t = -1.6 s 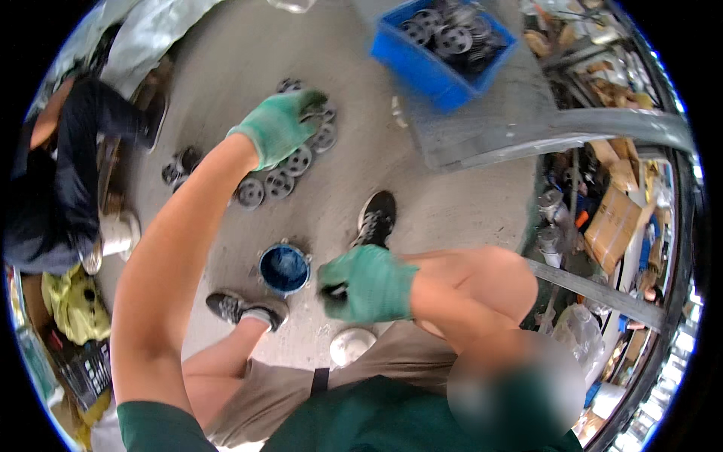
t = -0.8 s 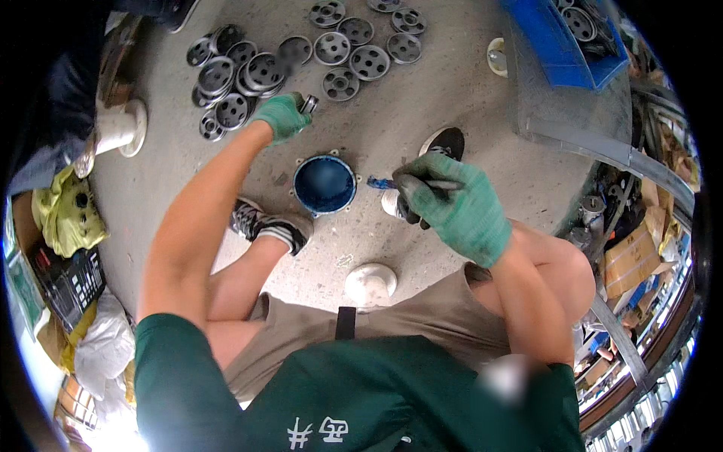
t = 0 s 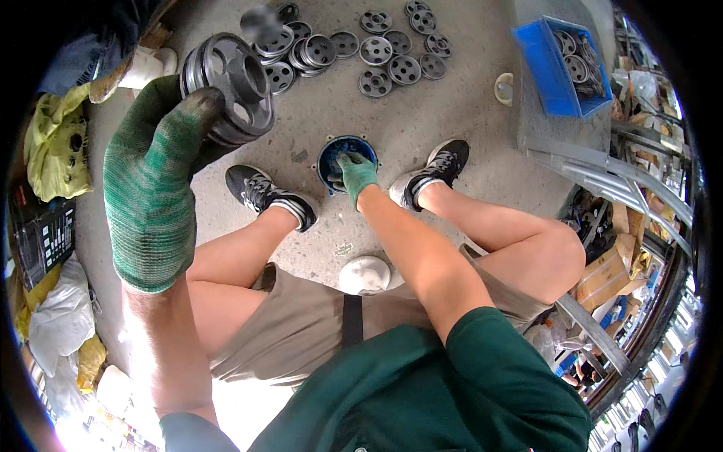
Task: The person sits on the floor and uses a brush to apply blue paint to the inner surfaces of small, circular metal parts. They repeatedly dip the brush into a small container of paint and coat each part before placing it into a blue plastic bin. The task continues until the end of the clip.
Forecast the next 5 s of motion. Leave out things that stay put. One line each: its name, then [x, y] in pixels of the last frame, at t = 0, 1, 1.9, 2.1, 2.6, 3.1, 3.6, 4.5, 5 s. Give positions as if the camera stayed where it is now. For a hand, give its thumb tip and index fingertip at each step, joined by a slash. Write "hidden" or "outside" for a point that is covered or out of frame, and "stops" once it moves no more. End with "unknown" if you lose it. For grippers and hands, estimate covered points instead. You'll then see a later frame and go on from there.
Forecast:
small brush with blue-coated tip: [342, 165] [452, 158] [473, 186] [459, 190] [505, 161] [495, 177] [484, 178] [490, 153] [515, 187]
grey metal pulley wheel: [229, 88] [347, 135] [397, 185] [396, 186] [395, 165] [520, 87] hidden hidden hidden
grey metal pulley wheel: [278, 77] [278, 77] [278, 77] [278, 77] [278, 77] hidden hidden [423, 120] [438, 176]
left hand: [201, 95]/[208, 84] [308, 129]/[317, 111] [359, 148]/[375, 147] [371, 170]/[379, 159] [356, 146]/[369, 131] [485, 87]/[479, 71] [308, 59]/[310, 55] [400, 107]/[381, 100] [391, 132]/[410, 139]
right hand: [337, 154]/[337, 152] [471, 172]/[455, 146] [470, 198]/[463, 183] [450, 193]/[451, 181] [530, 152]/[514, 156] [495, 175]/[481, 182] [491, 169]/[476, 173] [494, 166]/[484, 138] [517, 206]/[512, 177]

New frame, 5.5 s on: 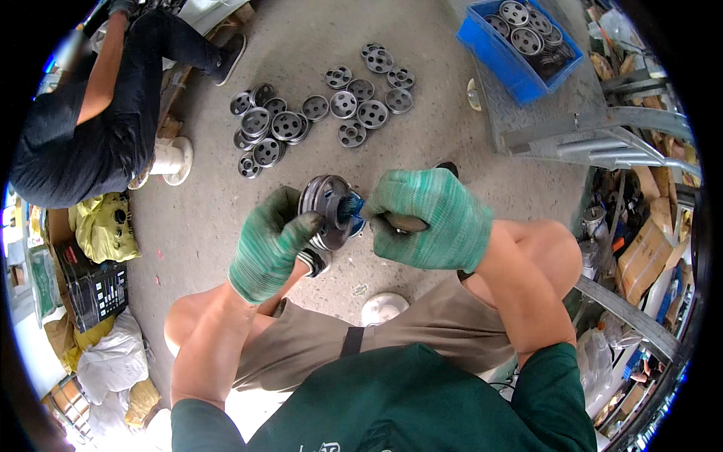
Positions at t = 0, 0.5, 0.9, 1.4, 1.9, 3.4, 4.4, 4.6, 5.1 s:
small brush with blue-coated tip: [378, 215] [414, 176] [406, 201] [406, 203] [393, 191] [375, 183] [384, 225] [380, 219] [380, 209]
grey metal pulley wheel: [328, 211] [328, 188] [418, 101] hidden hidden hidden hidden hidden hidden
grey metal pulley wheel: [287, 124] [287, 124] [287, 124] [294, 122] [340, 144] [320, 196] [334, 220] [333, 223] [336, 209]
left hand: [320, 218]/[320, 209] [315, 194]/[314, 185] [425, 118]/[418, 95] [290, 135]/[291, 123] [335, 144]/[343, 138] [306, 188]/[312, 184] [328, 208]/[328, 206] [325, 204]/[330, 205] [326, 222]/[323, 198]
right hand: [381, 225]/[369, 209] [443, 163]/[426, 166] [399, 201]/[391, 207] [406, 199]/[398, 204] [393, 190]/[383, 194] [377, 188]/[365, 176] [389, 244]/[375, 222] [387, 232]/[370, 219] [379, 202]/[375, 211]

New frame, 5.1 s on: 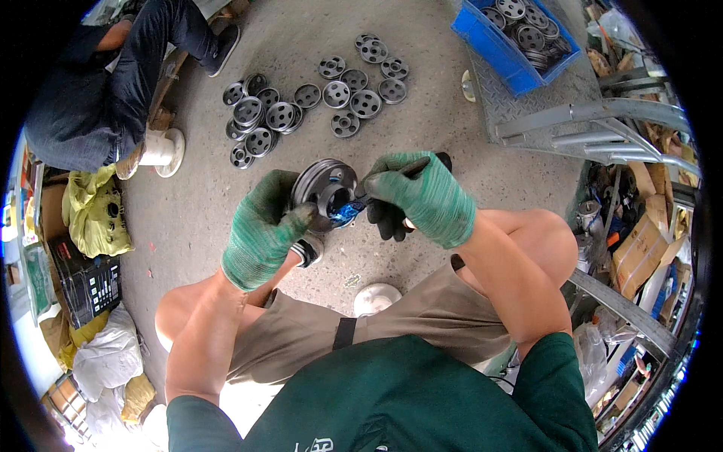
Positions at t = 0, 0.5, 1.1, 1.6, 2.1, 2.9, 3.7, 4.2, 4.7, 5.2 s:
small brush with blue-coated tip: [371, 194] [410, 153] [408, 170] [413, 174] [402, 183] [426, 177] [413, 170] [404, 126] [350, 131] [311, 140]
grey metal pulley wheel: [325, 194] [317, 175] [351, 177] [341, 176] [355, 186] [348, 163] hidden hidden hidden hidden
grey metal pulley wheel: [345, 122] [345, 122] [345, 122] [345, 122] [345, 122] [345, 122] [349, 122] [322, 120] [220, 164] [223, 162]
left hand: [315, 207]/[312, 184] [288, 169]/[302, 160] [338, 167]/[336, 168] [339, 183]/[328, 171] [356, 213]/[340, 187] [360, 160]/[350, 151] [357, 129]/[361, 121] [328, 129]/[321, 117] [185, 175]/[202, 149] [193, 167]/[218, 158]
right hand: [369, 187]/[365, 197] [437, 134]/[414, 142] [416, 178]/[402, 167] [423, 187]/[414, 171] [398, 176]/[397, 190] [424, 177]/[421, 188] [408, 171]/[401, 171] [409, 121]/[400, 125] [371, 142]/[352, 116] [316, 145]/[303, 130]

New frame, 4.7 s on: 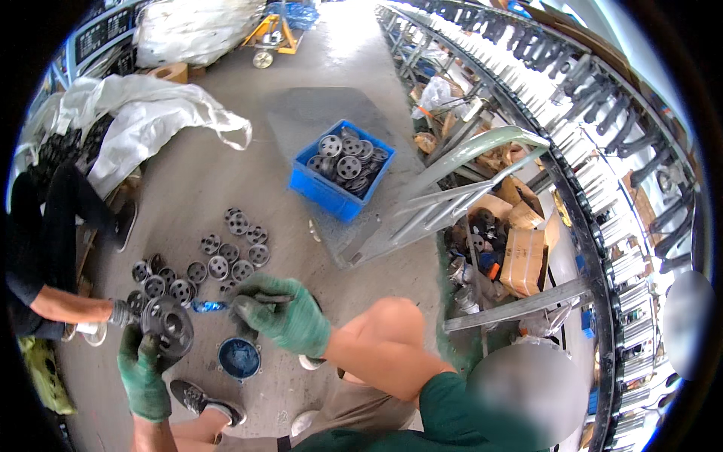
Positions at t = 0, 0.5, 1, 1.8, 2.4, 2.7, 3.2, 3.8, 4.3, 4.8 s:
small brush with blue-coated tip: [234, 303] [216, 311] [224, 319] [236, 336] [276, 325] [273, 337] [285, 327] [298, 316] [276, 325] [258, 345]
grey metal pulley wheel: [167, 328] [164, 327] [189, 334] [209, 339] [207, 332] [237, 326] hidden hidden hidden hidden
grey metal pulley wheel: [242, 271] [242, 271] [242, 271] [242, 271] [242, 271] [242, 271] [242, 271] [242, 271] [250, 280] [177, 305]
left hand: [149, 333]/[151, 318] [151, 329]/[161, 325] [168, 330]/[179, 327] [212, 349]/[205, 344] [212, 341]/[208, 336] [242, 329]/[230, 323] [254, 245]/[255, 234] [255, 302]/[260, 296] [249, 294]/[247, 288] [161, 303]/[166, 297]
right hand: [245, 306]/[233, 295] [219, 313]/[211, 305] [225, 323]/[213, 315] [244, 347]/[242, 337] [268, 336]/[262, 327] [280, 345]/[279, 336] [289, 336]/[291, 329] [294, 330]/[297, 330] [280, 335]/[278, 326] [257, 352]/[260, 349]

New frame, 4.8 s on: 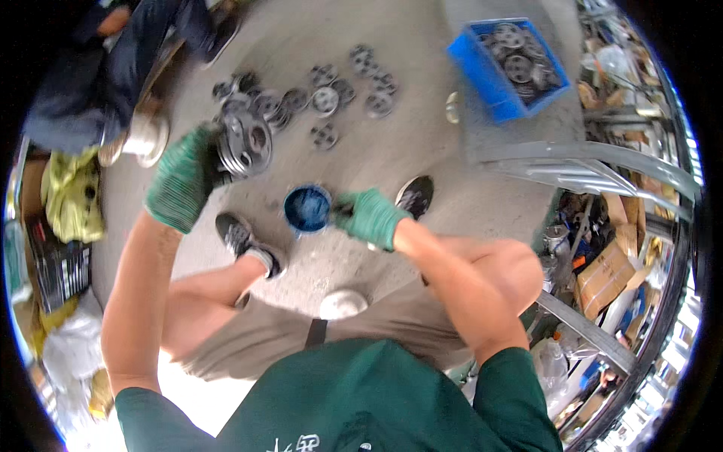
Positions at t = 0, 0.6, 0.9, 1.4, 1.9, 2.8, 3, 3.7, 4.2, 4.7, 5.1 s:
small brush with blue-coated tip: [337, 210] [319, 211] [315, 214] [317, 166] [299, 173] [326, 218] [327, 192] [311, 211] [304, 182] [309, 185] [336, 195]
grey metal pulley wheel: [245, 142] [161, 184] [152, 189] [173, 192] [220, 197] [247, 211] [210, 191] [149, 189] [171, 195] [227, 203] [264, 204]
left hand: [224, 135]/[235, 127] [169, 172]/[180, 164] [176, 180]/[180, 167] [195, 177]/[201, 170] [224, 178]/[239, 174] [273, 219]/[266, 200] [246, 196]/[235, 173] [183, 181]/[183, 166] [201, 182]/[207, 173] [234, 182]/[247, 180] [265, 190]/[272, 191]
right hand: [333, 220]/[337, 215] [311, 211]/[313, 212] [306, 212]/[307, 216] [335, 152]/[322, 161] [305, 178]/[292, 168] [321, 225]/[311, 216] [330, 185]/[321, 187] [302, 213]/[302, 216] [322, 175]/[307, 175] [322, 186]/[305, 180] [340, 196]/[329, 191]

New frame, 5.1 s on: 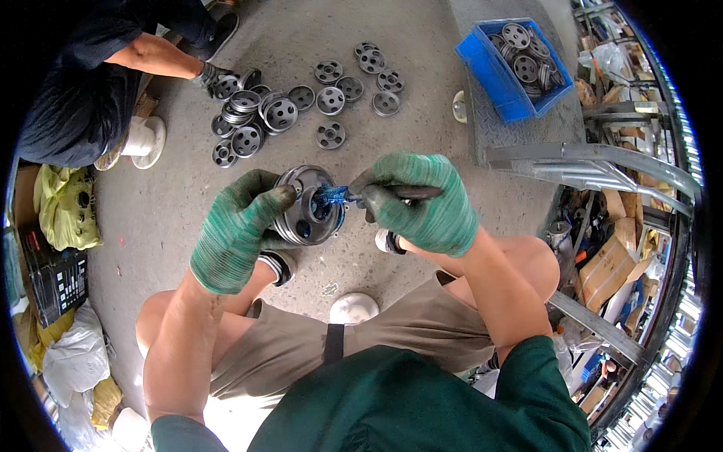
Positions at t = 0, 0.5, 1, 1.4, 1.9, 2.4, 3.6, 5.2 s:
small brush with blue-coated tip: [371, 195] [396, 192] [444, 198] [428, 198] [444, 193] [452, 180] [377, 191] [408, 206]
grey metal pulley wheel: [308, 205] [335, 187] [354, 131] hidden hidden hidden hidden hidden
grey metal pulley wheel: [280, 114] [280, 114] [280, 114] [280, 114] [373, 158] [368, 134] [316, 213] [316, 209]
left hand: [291, 188]/[293, 190] [311, 188]/[309, 168] [364, 144]/[354, 128] [391, 84]/[396, 70] [373, 172]/[384, 164] [375, 129]/[361, 124] [291, 177]/[312, 185] [274, 173]/[319, 180]
right hand: [375, 196]/[363, 190] [422, 161]/[404, 179] [441, 187]/[424, 196] [429, 195]/[421, 203] [444, 201]/[437, 192] [457, 169]/[447, 177] [382, 180]/[366, 185] [426, 192]/[403, 195]

